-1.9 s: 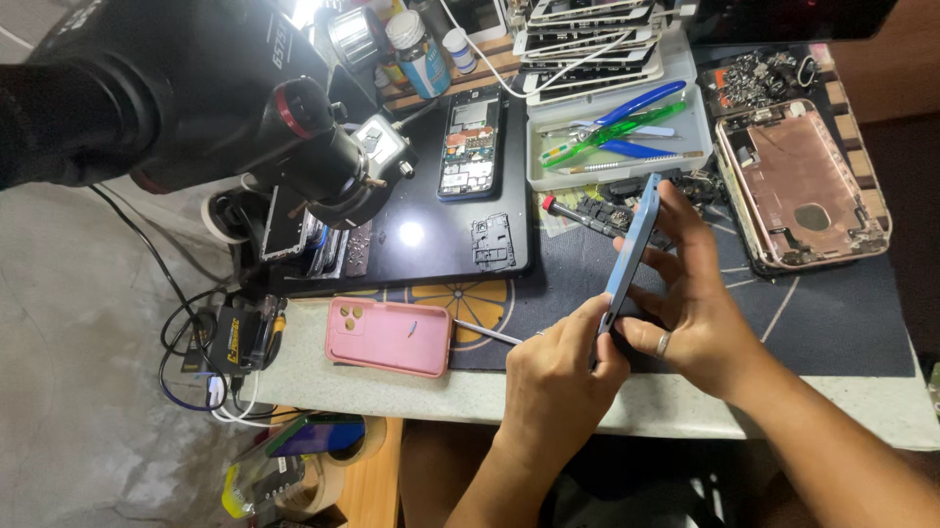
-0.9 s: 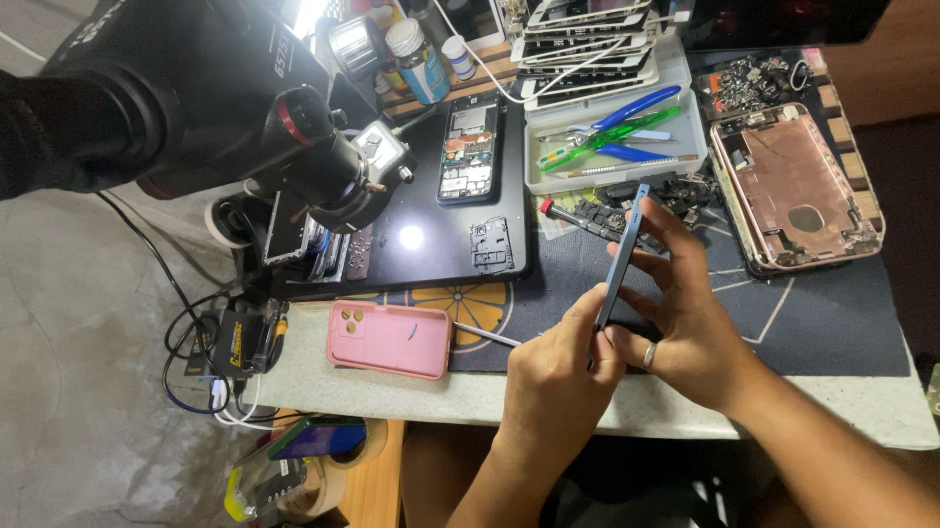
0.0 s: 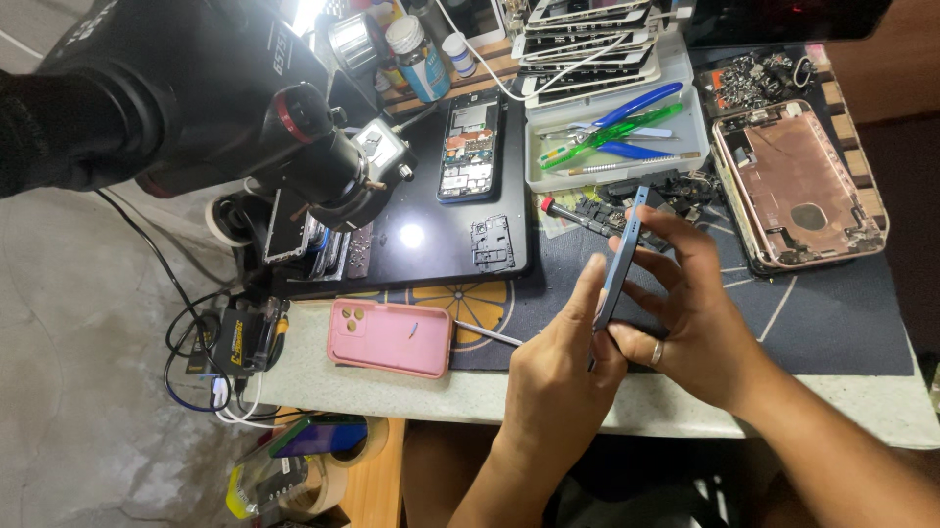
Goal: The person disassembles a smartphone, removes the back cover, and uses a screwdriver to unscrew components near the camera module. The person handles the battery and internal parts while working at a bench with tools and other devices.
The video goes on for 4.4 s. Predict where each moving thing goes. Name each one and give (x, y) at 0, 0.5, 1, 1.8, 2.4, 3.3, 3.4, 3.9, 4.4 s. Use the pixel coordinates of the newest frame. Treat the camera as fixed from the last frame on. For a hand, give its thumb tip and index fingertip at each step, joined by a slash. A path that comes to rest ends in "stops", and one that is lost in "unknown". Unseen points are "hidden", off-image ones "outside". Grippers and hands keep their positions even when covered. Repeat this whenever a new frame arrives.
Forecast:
smartphone body with battery and three camera lenses: (623, 264) (621, 266) (621, 269) (622, 283) (612, 298) (612, 309) (612, 312) (581, 297) (665, 233)
light blue phone back cover: (618, 261) (620, 261) (616, 264) (613, 272) (603, 288) (600, 292) (600, 295) (566, 290) (667, 208)
left hand: (601, 326)/(592, 259) (603, 330)/(606, 250) (603, 332)/(600, 275) (604, 334)/(599, 292) (594, 343)/(573, 284) (590, 351)/(587, 311) (592, 353)/(585, 312) (562, 323)/(553, 277) (609, 349)/(608, 306)
right hand: (613, 344)/(648, 219) (605, 356)/(637, 231) (607, 343)/(632, 242) (607, 343)/(623, 257) (600, 357)/(610, 275) (594, 362)/(602, 298) (593, 364)/(600, 301) (585, 376)/(584, 235) (654, 256)/(663, 190)

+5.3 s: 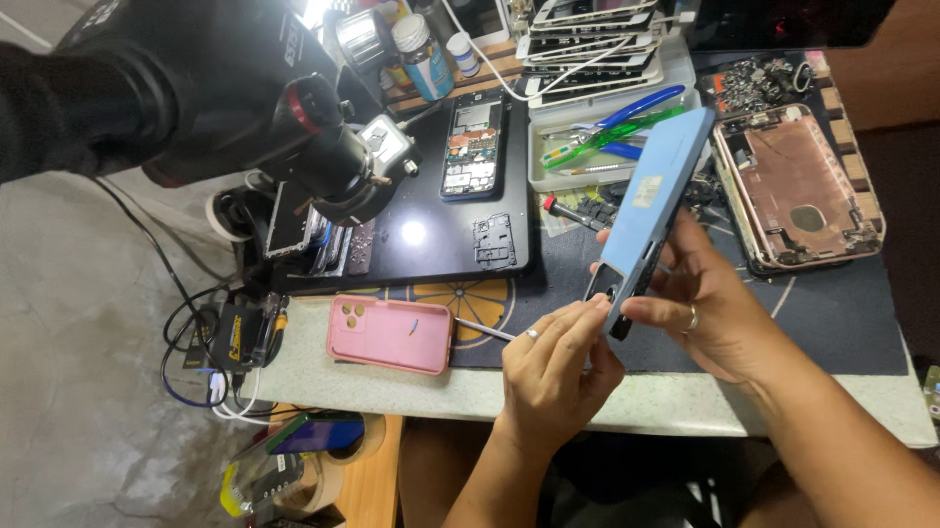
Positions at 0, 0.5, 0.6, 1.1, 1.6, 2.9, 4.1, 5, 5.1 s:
smartphone body with battery and three camera lenses: (656, 235) (623, 246) (609, 249) (581, 261) (583, 261) (656, 232) (677, 224) stops
light blue phone back cover: (652, 214) (615, 234) (599, 241) (570, 254) (573, 255) (543, 255) (392, 340) stops
left hand: (596, 328)/(599, 298) (628, 343)/(578, 254) (619, 339)/(570, 253) (584, 332)/(557, 261) (588, 329)/(571, 258) (518, 284)/(546, 261) (387, 330)/(377, 291) (447, 387)/(440, 326) (450, 378)/(439, 326)
right hand: (626, 314)/(637, 200) (612, 351)/(620, 208) (613, 354)/(617, 213) (593, 371)/(580, 222) (597, 365)/(590, 235) (677, 240)/(648, 215) (705, 193)/(652, 190) (701, 201)/(649, 188) (700, 202)/(645, 185)

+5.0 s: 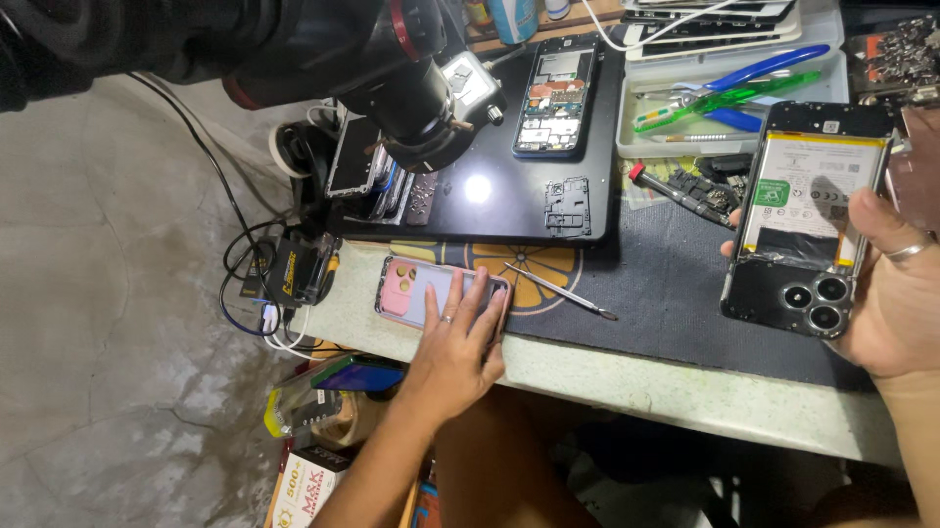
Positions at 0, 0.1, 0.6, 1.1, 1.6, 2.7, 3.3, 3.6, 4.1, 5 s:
smartphone body with battery and three camera lenses: (806, 219) (809, 218) (807, 221) (799, 217) (807, 217) (801, 220) stops
light blue phone back cover: (442, 296) (444, 296) (431, 308) (433, 319) (415, 293) (430, 278) (425, 277) (433, 276) (422, 245) (480, 146)
pink phone case: (442, 298) (444, 298) (431, 310) (433, 321) (415, 294) (431, 280) (426, 278) (433, 278) (424, 248) (482, 149)
left hand: (499, 354)/(503, 290) (504, 345)/(502, 290) (493, 360)/(488, 327) (419, 274)/(382, 271) (362, 241)/(370, 255) (354, 244)/(362, 246) (369, 256)/(367, 257) (382, 269)/(381, 246) (376, 295)/(361, 249) (487, 209)/(431, 169)
right hand: (863, 189)/(780, 167) (863, 191)/(777, 163) (853, 197)/(772, 166) (850, 191)/(776, 178) (865, 185)/(783, 175) (845, 186)/(776, 181) (829, 191)/(763, 184) (833, 194)/(768, 185) (829, 196)/(766, 189) (840, 191)/(778, 179)

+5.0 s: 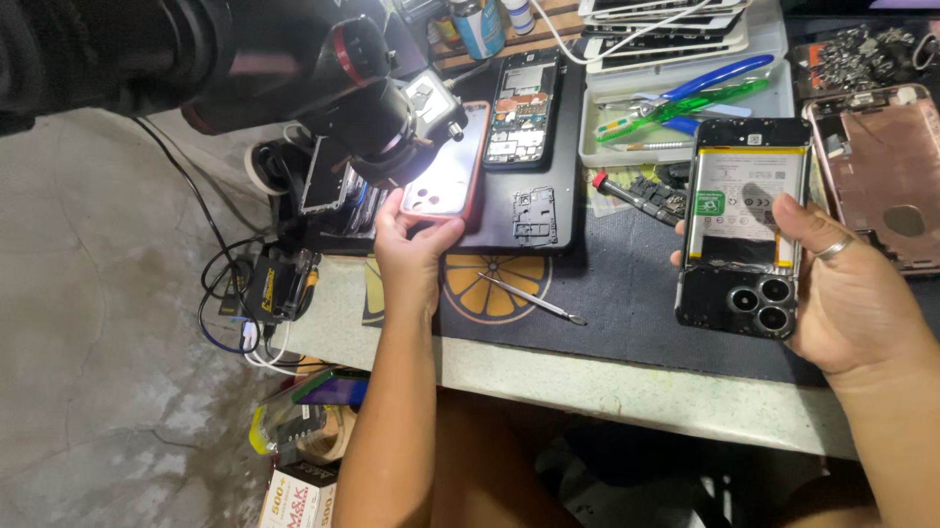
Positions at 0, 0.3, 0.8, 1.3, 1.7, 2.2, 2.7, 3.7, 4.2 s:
smartphone body with battery and three camera lenses: (743, 226) (740, 222) (739, 226) (732, 228) (730, 239) (719, 239) (715, 242) (639, 291) (722, 241)
light blue phone back cover: (446, 164) (425, 164) (442, 165) (446, 164) stops
pink phone case: (448, 167) (428, 167) (444, 168) (448, 166) stops
left hand: (458, 224)/(402, 188) (415, 202)/(407, 176) (432, 221)/(404, 187) (462, 219)/(457, 211) (463, 221)/(463, 209) (465, 222)/(467, 220) (463, 214)/(463, 217) (510, 241)/(507, 230) (605, 282)/(601, 244)
right hand: (780, 194)/(727, 184) (776, 194)/(716, 190) (775, 197)/(723, 187) (766, 197)/(709, 197) (757, 208)/(701, 211) (746, 214)/(699, 213) (743, 221)/(699, 215) (691, 249)/(614, 258) (907, 197)/(808, 179)

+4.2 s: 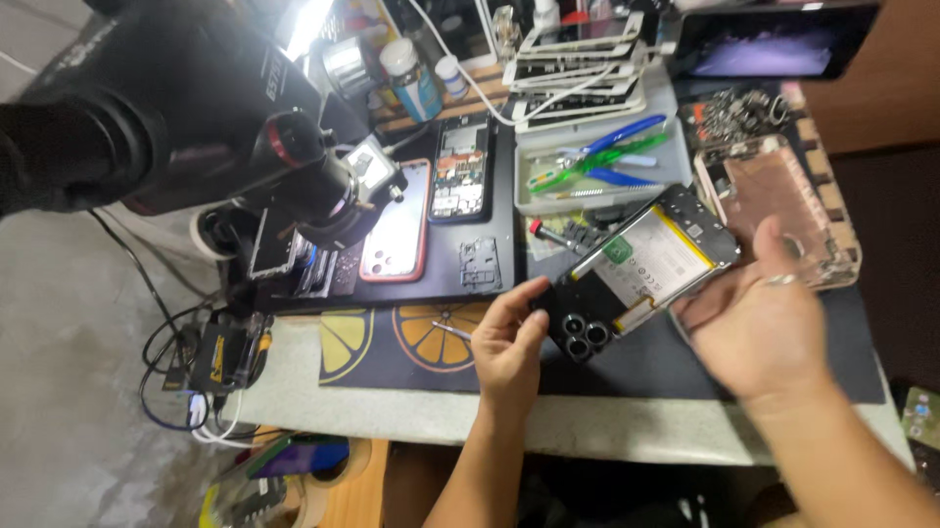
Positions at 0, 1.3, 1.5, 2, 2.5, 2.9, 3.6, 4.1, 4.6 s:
smartphone body with battery and three camera lenses: (639, 271) (603, 296) (601, 296) (601, 294) (657, 325) (633, 336) (619, 356) (586, 366) (587, 365)
thin metal pry tool: (463, 334) (463, 334) (463, 334) (463, 334) (463, 334) (490, 347) (468, 333) (475, 328) (436, 330)
left hand: (545, 316)/(539, 281) (578, 324)/(551, 263) (578, 323)/(551, 262) (577, 324)/(555, 263) (577, 329)/(573, 296) (482, 351)/(485, 336) (468, 334)/(464, 329) (482, 322)/(484, 314) (571, 254)/(572, 244)
right hand: (772, 226)/(698, 214) (629, 322)/(627, 295) (628, 324)/(624, 297) (628, 319)/(624, 295) (721, 276)/(713, 275) (717, 326)/(725, 340) (664, 395)/(662, 311) (639, 415)/(627, 312) (644, 320)/(648, 287)

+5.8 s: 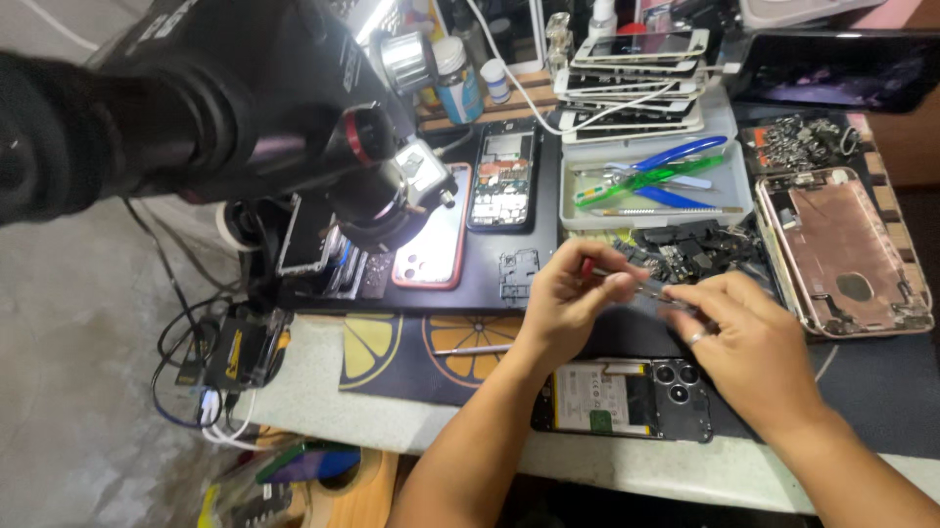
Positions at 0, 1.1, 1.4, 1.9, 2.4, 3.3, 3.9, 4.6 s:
red-capped precision screwdriver: (634, 286) (608, 269) (606, 270) (594, 269) (564, 323) (500, 266) (499, 268) (488, 278)
left hand: (626, 274)/(619, 256) (618, 274)/(612, 250) (618, 277)/(618, 247) (590, 259)/(591, 229) (618, 336)/(635, 306) (612, 337)/(631, 319) stops
right hand: (672, 318)/(670, 287) (672, 334)/(669, 301) (669, 334)/(663, 315) (676, 338)/(673, 325) (766, 280)/(765, 268) (526, 126)/(523, 113) (535, 132)/(531, 126) (525, 110)/(528, 104)

